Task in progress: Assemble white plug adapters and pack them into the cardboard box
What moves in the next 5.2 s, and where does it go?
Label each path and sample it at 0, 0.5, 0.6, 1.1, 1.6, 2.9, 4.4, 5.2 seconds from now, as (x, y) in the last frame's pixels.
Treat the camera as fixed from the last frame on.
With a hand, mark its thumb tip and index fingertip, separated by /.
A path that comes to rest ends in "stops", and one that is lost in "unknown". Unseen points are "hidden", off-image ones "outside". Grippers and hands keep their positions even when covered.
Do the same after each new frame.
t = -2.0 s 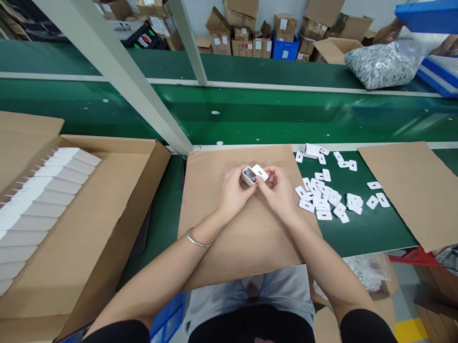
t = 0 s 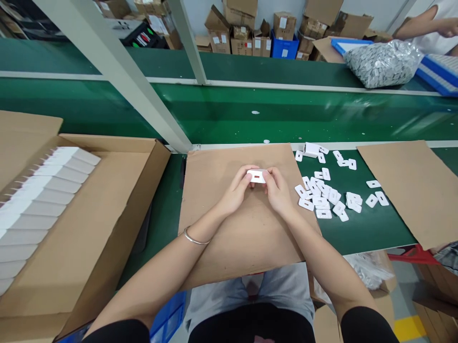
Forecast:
white plug adapter: (255, 177) (253, 177) (254, 177) (255, 178) (258, 177) (53, 118) (89, 143) (84, 140)
left hand: (251, 172)/(257, 170) (251, 174)/(257, 172) (251, 175)/(257, 172) (252, 175)/(256, 173) (253, 178)/(255, 175) (98, 122)/(51, 99) (111, 146)/(81, 134) (101, 141)/(68, 133)
right hand: (263, 170)/(264, 180) (260, 170)/(267, 185) (259, 171)/(268, 185) (260, 173)/(269, 186) (259, 172)/(266, 184) (256, 174)/(258, 167) (257, 173)/(258, 170) (256, 174)/(257, 171)

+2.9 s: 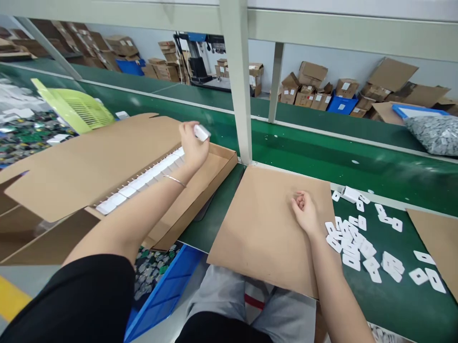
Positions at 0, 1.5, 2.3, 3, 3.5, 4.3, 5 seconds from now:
white plug adapter: (202, 132) (200, 147) (199, 144) (197, 144) (195, 144) (199, 147) (195, 148)
left hand: (217, 138)/(205, 124) (209, 150)/(199, 140) (206, 146)/(194, 138) (202, 147)/(193, 134) (199, 153)/(193, 140) (204, 151)/(195, 139) (238, 170)/(246, 150)
right hand: (293, 200)/(295, 195) (293, 199)/(294, 197) (292, 200)/(293, 198) (291, 200)/(291, 199) (290, 202)/(290, 200) (291, 202)/(290, 201) (290, 206)/(288, 205)

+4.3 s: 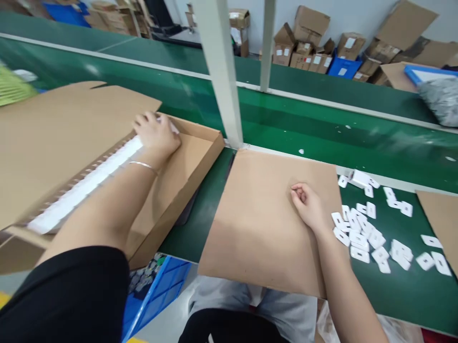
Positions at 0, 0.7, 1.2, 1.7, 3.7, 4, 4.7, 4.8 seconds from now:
white plug adapter: (359, 179) (359, 179) (358, 183) (329, 164) (296, 184) (295, 183) (295, 190) (294, 191)
black tweezers: hidden hidden hidden hidden (216, 158) (347, 184) (327, 199) (326, 200)
left hand: (178, 133)/(161, 117) (223, 159)/(231, 130) (351, 191)/(359, 175) (331, 171)/(322, 159) (299, 192)/(295, 177) (299, 194)/(297, 180) (302, 198)/(300, 188) (304, 198)/(301, 188)

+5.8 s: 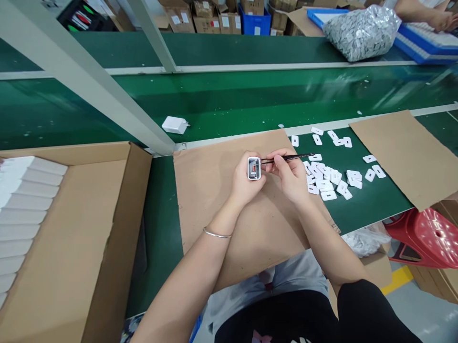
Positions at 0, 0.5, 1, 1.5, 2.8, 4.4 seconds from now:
white plug adapter: (253, 169) (257, 170) (251, 169) (251, 169) (252, 168) (257, 159)
black tweezers: (285, 158) (284, 166) (286, 169) (285, 168) (281, 172) (296, 137)
left hand: (260, 177)/(260, 163) (266, 173)/(262, 164) (265, 171)/(257, 158) (265, 171)/(257, 159) (266, 170)/(256, 158) (266, 163)/(254, 154)
right hand: (273, 152)/(269, 159) (267, 162)/(261, 166) (271, 166)/(262, 170) (268, 166)/(260, 171) (264, 170)/(257, 173) (298, 133)/(283, 142)

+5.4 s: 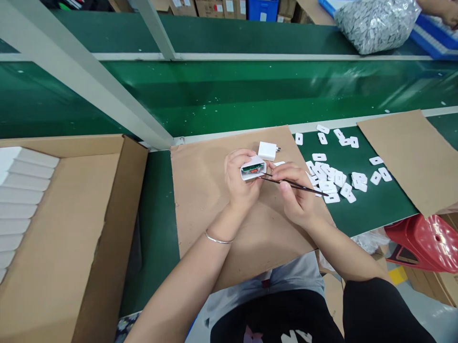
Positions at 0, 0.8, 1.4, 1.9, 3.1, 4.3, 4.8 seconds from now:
white plug adapter: (253, 170) (254, 169) (249, 166) (243, 166) (245, 168) (266, 165) (253, 160)
white slotted cover plate: (279, 164) (279, 164) (279, 164) (279, 164) (276, 167) (268, 165) (255, 159)
black tweezers: (294, 186) (292, 185) (310, 178) (310, 175) hidden (264, 188) (264, 188)
left hand: (266, 165)/(250, 161) (267, 166)/(252, 161) (266, 161)/(247, 158) (262, 164)/(241, 159) (265, 167)/(243, 160) (266, 173)/(265, 160) (252, 157)/(251, 155)
right hand: (281, 184)/(272, 181) (278, 184)/(267, 181) (328, 173)/(303, 175) (324, 171)/(305, 176) (283, 162)/(274, 164) (271, 172)/(267, 162) (271, 158)/(267, 143)

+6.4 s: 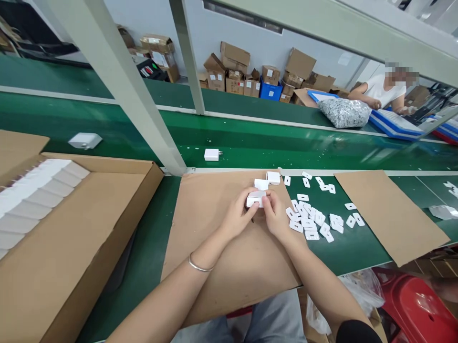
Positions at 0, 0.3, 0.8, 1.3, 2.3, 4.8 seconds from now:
white plug adapter: (212, 154) (212, 154) (212, 154) (212, 154) (212, 154) (288, 156)
left hand: (258, 200)/(259, 192) (244, 194)/(257, 194) (254, 197)/(259, 195) (252, 195)/(259, 196) (251, 196)/(258, 196) (175, 251)/(151, 221)
right hand: (262, 196)/(259, 197) (259, 197)/(257, 200) (262, 195)/(259, 201) (263, 195)/(260, 201) (258, 197)/(259, 200) (288, 162)/(292, 152)

